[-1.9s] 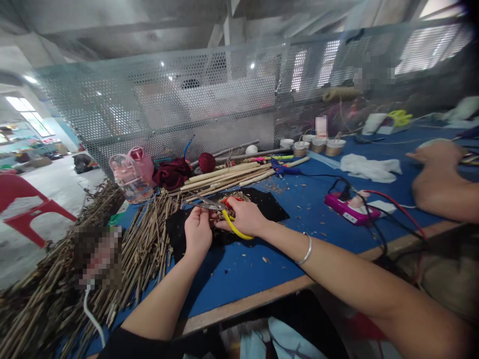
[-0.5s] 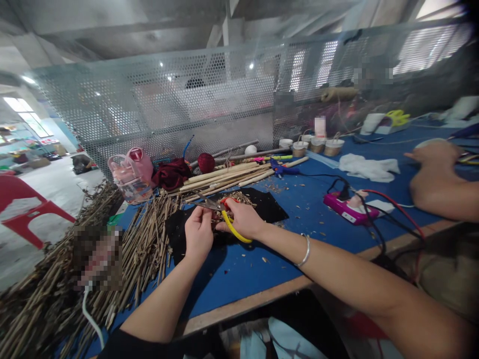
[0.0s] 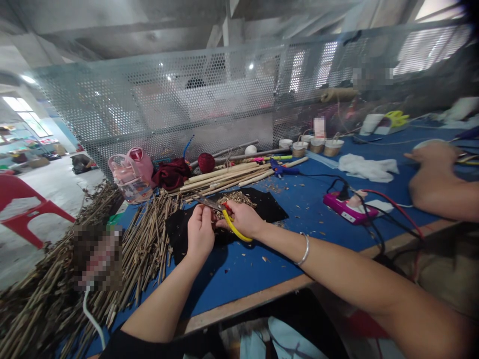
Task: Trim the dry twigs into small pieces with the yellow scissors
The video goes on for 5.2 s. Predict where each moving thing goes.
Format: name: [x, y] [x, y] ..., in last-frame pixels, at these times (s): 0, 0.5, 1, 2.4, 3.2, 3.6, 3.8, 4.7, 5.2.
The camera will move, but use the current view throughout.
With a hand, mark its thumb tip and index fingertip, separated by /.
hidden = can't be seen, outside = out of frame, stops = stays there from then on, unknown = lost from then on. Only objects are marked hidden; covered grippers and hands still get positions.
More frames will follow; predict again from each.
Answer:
yellow-handled scissors: [224, 211] [224, 211] [224, 212] [231, 207] [234, 207] [232, 209] [232, 209] [233, 207] [234, 204]
handful of dry twigs: hidden hidden hidden [161, 219] [170, 216] [176, 214] [164, 217] [169, 208] [168, 205]
left hand: [209, 207]/[214, 214] [209, 207]/[211, 211] [210, 208]/[214, 210] [204, 226]/[203, 227] [170, 246]/[167, 241] [176, 242]/[170, 232] [162, 239]/[151, 232] [174, 234]/[176, 233] [181, 220]/[180, 228]
right hand: [216, 225]/[225, 212] [216, 225]/[227, 210] [217, 228]/[223, 210] [224, 216]/[231, 207] [226, 219]/[232, 210] [226, 221]/[234, 212] [225, 223]/[235, 213] [227, 221]/[235, 210] [227, 217]/[236, 208]

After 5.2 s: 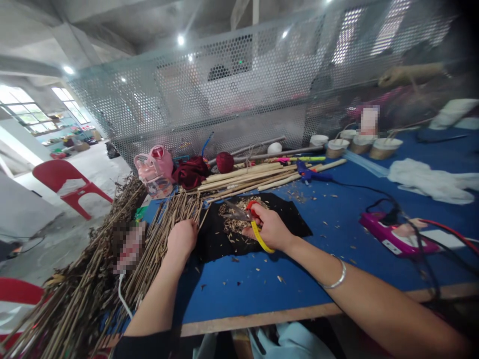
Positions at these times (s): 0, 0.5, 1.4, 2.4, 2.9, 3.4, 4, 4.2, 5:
yellow-handled scissors: [251, 217] [253, 217] [264, 205] [285, 193] [266, 202] [256, 217] [251, 224] [254, 217] [252, 217]
long dry twig: [203, 219] [207, 225] [242, 201] [259, 185] [241, 199] [231, 213] [229, 221] [230, 216] [240, 235]
black cloth: [249, 226] [249, 226] [249, 226] [234, 228] [230, 228] stops
left hand: [197, 224]/[196, 231] [208, 239]/[207, 243] [212, 231]/[207, 223] [181, 219]/[180, 219] [216, 210]/[213, 204] [221, 207]/[214, 201] [219, 212]/[221, 222] [216, 212]/[218, 217] [241, 227]/[242, 223]
right hand: [244, 230]/[254, 222] [244, 228]/[253, 219] [251, 214]/[257, 213] [264, 197]/[272, 199] [253, 212]/[258, 212] [246, 226]/[251, 224] [243, 231]/[246, 231] [246, 229]/[249, 228] [240, 230]/[248, 221]

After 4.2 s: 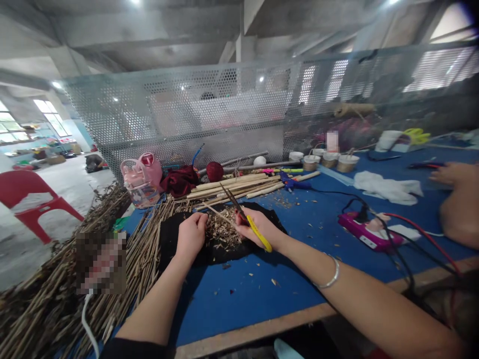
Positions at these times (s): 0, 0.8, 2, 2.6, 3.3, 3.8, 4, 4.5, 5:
yellow-handled scissors: [245, 216] [243, 218] [235, 221] stops
long dry twig: [222, 216] [232, 236] [235, 242] [235, 241] [232, 241] [232, 243] [231, 243] stops
left hand: [206, 214]/[209, 221] [233, 224]/[234, 223] [234, 227]/[235, 226] [235, 227]/[237, 229] [232, 226]/[232, 225] [233, 227]/[232, 232] [232, 227]/[233, 226] [228, 223]/[230, 225] [228, 226]/[230, 237]
right hand: [237, 228]/[241, 227] [232, 231]/[239, 223] [228, 236]/[239, 226] [227, 243]/[237, 224] [228, 236]/[239, 224] [227, 244]/[237, 222] [226, 241]/[238, 224] [228, 237]/[239, 225] [227, 250]/[236, 226]

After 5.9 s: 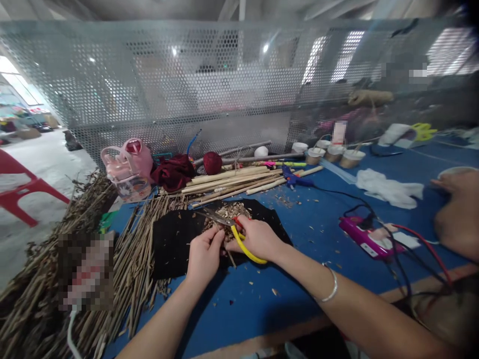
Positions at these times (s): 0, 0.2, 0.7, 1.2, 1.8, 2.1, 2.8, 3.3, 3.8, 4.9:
left hand: [225, 232]/[230, 231] [226, 233]/[231, 242] [226, 234]/[230, 238] [225, 233]/[232, 241] [225, 234]/[229, 238] [225, 233]/[228, 235] [225, 233]/[227, 230] [229, 236]/[229, 230] [226, 233]/[228, 229] [229, 236]/[234, 230]
right hand: [226, 247]/[238, 231] [227, 258]/[237, 231] [226, 263]/[236, 232] [225, 258]/[234, 233] [222, 253]/[234, 231] [225, 244]/[236, 230] [222, 249]/[235, 228] [224, 244]/[237, 227] stops

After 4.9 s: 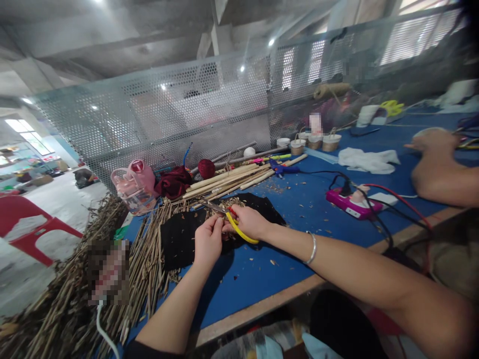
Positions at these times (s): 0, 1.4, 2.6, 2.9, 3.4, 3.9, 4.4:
right hand: [221, 229]/[232, 218] [222, 233]/[233, 218] [223, 235]/[231, 215] [222, 231]/[233, 218] [224, 235]/[231, 214] [224, 239]/[230, 217] [223, 235]/[230, 217]

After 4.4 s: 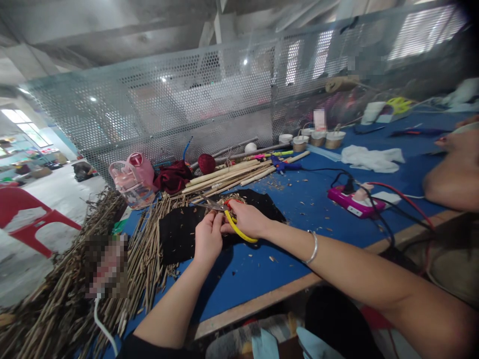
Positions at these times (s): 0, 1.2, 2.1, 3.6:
yellow-handled scissors: [227, 212] [228, 214] [222, 199] [224, 208]
long dry twig: [220, 214] [219, 215] [208, 198] [215, 207]
left hand: [221, 214]/[226, 219] [221, 215]/[227, 220] [204, 201]/[208, 196] [215, 206]/[218, 201]
right hand: [222, 231]/[230, 213] [224, 233]/[233, 214] [217, 209]/[224, 202] [217, 222]/[227, 207]

